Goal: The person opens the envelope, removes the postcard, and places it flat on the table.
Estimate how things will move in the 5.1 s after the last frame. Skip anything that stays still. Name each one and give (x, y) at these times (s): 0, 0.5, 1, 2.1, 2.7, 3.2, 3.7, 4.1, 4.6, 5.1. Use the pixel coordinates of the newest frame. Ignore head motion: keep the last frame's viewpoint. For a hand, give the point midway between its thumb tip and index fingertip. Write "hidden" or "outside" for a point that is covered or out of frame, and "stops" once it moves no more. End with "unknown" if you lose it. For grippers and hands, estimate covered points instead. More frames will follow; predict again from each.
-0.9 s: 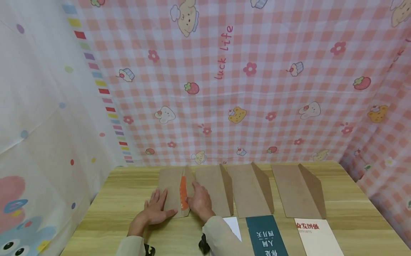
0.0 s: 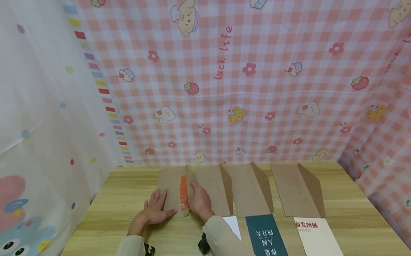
right hand: (188, 187) (189, 188) (189, 188) (191, 187) (192, 188) (193, 188) (194, 188) stops

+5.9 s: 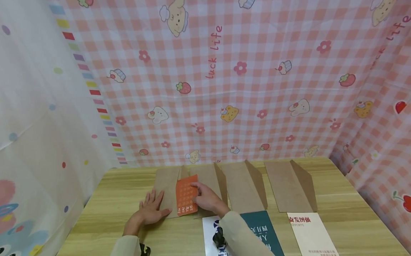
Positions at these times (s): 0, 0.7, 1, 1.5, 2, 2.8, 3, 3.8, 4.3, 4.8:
orange postcard: (187, 195) (188, 195) (188, 195) (189, 194) (191, 194) (193, 194) (193, 195) (190, 203) (190, 209) (188, 218)
right hand: (191, 189) (192, 188) (193, 188) (194, 187) (196, 186) (199, 186) (199, 187) (197, 189) (196, 194) (193, 202)

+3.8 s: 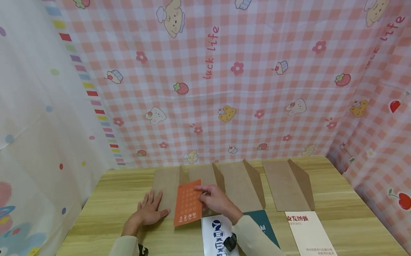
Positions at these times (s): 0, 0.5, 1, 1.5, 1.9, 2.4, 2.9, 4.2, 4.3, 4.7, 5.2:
orange postcard: (188, 203) (188, 209) (186, 218) (182, 225) (181, 229) (180, 234) (182, 235) (181, 238) stops
right hand: (195, 190) (194, 194) (191, 202) (188, 208) (186, 213) (185, 219) (186, 221) (188, 228) stops

